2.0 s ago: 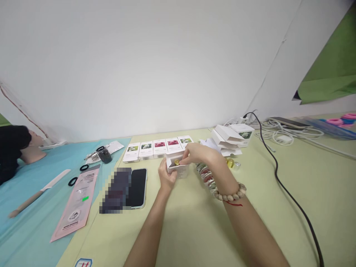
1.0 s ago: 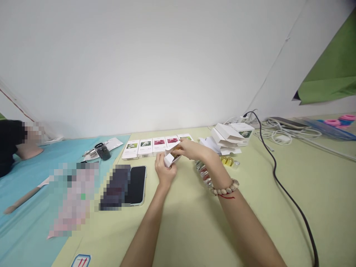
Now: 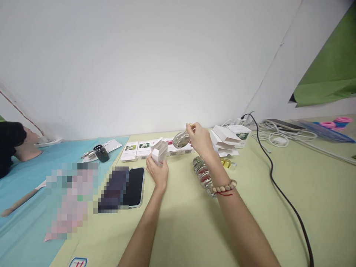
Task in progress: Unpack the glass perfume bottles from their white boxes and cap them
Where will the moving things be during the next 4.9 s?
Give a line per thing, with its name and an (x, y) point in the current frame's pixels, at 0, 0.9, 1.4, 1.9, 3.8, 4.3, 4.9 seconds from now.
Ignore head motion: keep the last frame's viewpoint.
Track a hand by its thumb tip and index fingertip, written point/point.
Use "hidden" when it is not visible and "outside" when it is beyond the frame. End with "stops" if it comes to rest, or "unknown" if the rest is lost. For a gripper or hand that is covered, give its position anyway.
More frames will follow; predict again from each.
oval glass perfume bottle: (181, 139) (175, 161) (175, 161) (175, 166) (178, 165) stops
gold perfume cap: (192, 127) (179, 147) (200, 139) hidden hidden hidden hidden
left hand: (161, 162)/(153, 154) (179, 164)/(175, 156) (184, 170)/(179, 160) (181, 170)/(170, 157) (186, 170)/(176, 157) (185, 170)/(174, 158) (182, 166)/(175, 157)
right hand: (187, 126)/(189, 132) (176, 145)/(178, 151) (199, 141)/(200, 141) unknown

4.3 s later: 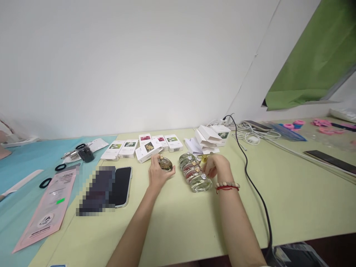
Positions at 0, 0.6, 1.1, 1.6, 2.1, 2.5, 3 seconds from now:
oval glass perfume bottle: (165, 165) (167, 165) (166, 166) (166, 166) (164, 178) (207, 203) (204, 195)
left hand: (172, 167)/(161, 156) (169, 164)/(162, 155) (154, 162)/(148, 153) (151, 163)/(144, 155) (154, 163)/(143, 160) (156, 162)/(148, 154) (158, 161)/(143, 152)
right hand: (208, 176)/(204, 174) (203, 171)/(201, 167) (203, 172)/(203, 172) (200, 148)/(201, 147) (168, 183)/(161, 174) (212, 211)/(202, 198) (203, 182)/(199, 170)

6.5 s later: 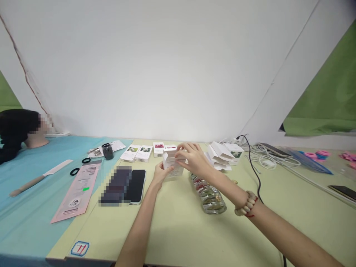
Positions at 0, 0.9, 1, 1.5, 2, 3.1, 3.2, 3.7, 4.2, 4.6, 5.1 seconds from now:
white perfume box with yellow flower picture: (173, 164) (164, 162) (161, 162) (146, 159) (155, 154) (151, 176) (157, 183) (158, 163) (159, 167) stops
oval glass perfume bottle: (214, 205) (214, 205) (214, 205) (214, 205) (214, 205) (214, 205) (214, 205) (214, 205) (216, 206) (214, 206) (199, 195)
white cardboard box insert: (171, 152) (169, 166) (168, 167) (162, 173) (178, 153) (234, 141) (234, 147) (226, 144) (229, 146) stops
left hand: (175, 167)/(172, 161) (154, 163)/(167, 161) (147, 166)/(165, 163) (132, 179)/(148, 161) (143, 156)/(160, 150) (140, 157)/(145, 170) (153, 164)/(151, 177) (158, 160)/(155, 165) (217, 213)/(206, 195) (220, 213)/(211, 200) (197, 192)/(204, 196)
right hand: (178, 160)/(177, 158) (173, 175)/(171, 164) (172, 178)/(169, 166) (183, 182)/(177, 176) (189, 168)/(183, 157) (236, 149)/(241, 146) (233, 151)/(239, 148) (230, 152)/(231, 149) (230, 153)/(232, 157) (236, 157)/(238, 154) (217, 200)/(215, 188)

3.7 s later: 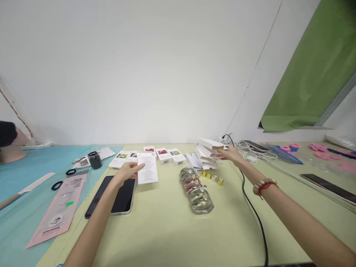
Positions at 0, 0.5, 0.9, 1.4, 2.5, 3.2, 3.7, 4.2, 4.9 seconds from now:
oval glass perfume bottle: (203, 206) (203, 206) (202, 206) (186, 197) (199, 206) (197, 206) (216, 223) (206, 201) (199, 194)
oval glass perfume bottle: (200, 199) (200, 199) (200, 199) (205, 195) hidden hidden (202, 197) (201, 193) (196, 187)
left hand: (146, 166)/(144, 170) (204, 213)/(194, 195) (207, 212)/(199, 200) (184, 194)/(191, 197) (195, 200)/(204, 203) (199, 204)/(193, 197) (217, 232)/(214, 216) (211, 214)/(187, 175) (201, 200)/(186, 173)
right hand: (216, 151)/(216, 148) (215, 153)/(217, 156) (220, 156)/(223, 152) (204, 200)/(203, 187) (213, 208)/(205, 193) (208, 224)/(203, 191) (216, 230)/(215, 220) (204, 214)/(206, 184) (220, 162)/(216, 158)

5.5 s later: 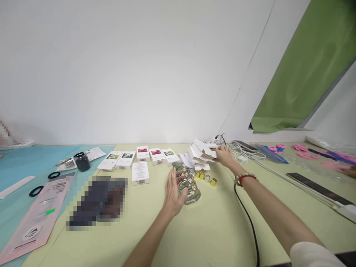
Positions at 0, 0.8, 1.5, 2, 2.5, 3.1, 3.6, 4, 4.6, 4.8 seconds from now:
white perfume box with yellow flower picture: (140, 173) (139, 172) (147, 147) (143, 159) stops
white perfume box with white flower on dark green picture: (215, 151) (204, 191) (174, 210) (175, 213) (169, 203) (164, 200) (158, 179) stops
left hand: (186, 189)/(176, 171) (160, 180)/(152, 167) (137, 150)/(145, 150) (173, 210)/(162, 179) (172, 206)/(159, 194) (168, 199)/(159, 191) (161, 182)/(156, 178) (159, 182)/(157, 179) (156, 180)/(155, 177) (152, 179)/(153, 175)
right hand: (215, 159)/(214, 152) (204, 187)/(203, 170) (170, 218)/(179, 193) (207, 193)/(207, 177) (213, 171)/(213, 169) (218, 162)/(212, 155) (154, 182)/(155, 175) (153, 185)/(160, 176) (162, 182)/(165, 187) (159, 186)/(161, 187)

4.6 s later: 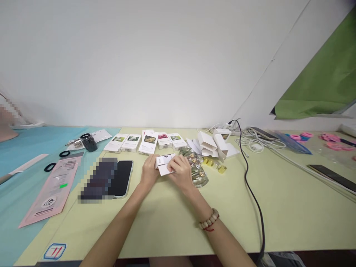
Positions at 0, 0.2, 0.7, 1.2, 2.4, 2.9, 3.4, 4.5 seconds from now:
white perfume box with white flower on dark green picture: (165, 164) (163, 164) (159, 164) (162, 167) (164, 170) (160, 164) (161, 164) (155, 157)
silver perfume cap: hidden hidden hidden hidden hidden hidden (170, 157) (213, 171)
left hand: (162, 165)/(161, 161) (158, 163)/(158, 159) (156, 164)/(156, 157) (162, 168)/(158, 160) (161, 166)/(163, 162) (158, 162)/(164, 157) (157, 163)/(160, 156) (160, 160)/(153, 154)
right hand: (168, 167)/(171, 172) (165, 171)/(167, 172) (166, 167)/(163, 159) (167, 167)/(165, 162) (168, 167)/(168, 168) (168, 163)/(165, 159) (174, 156)/(173, 156) (210, 172)/(207, 169)

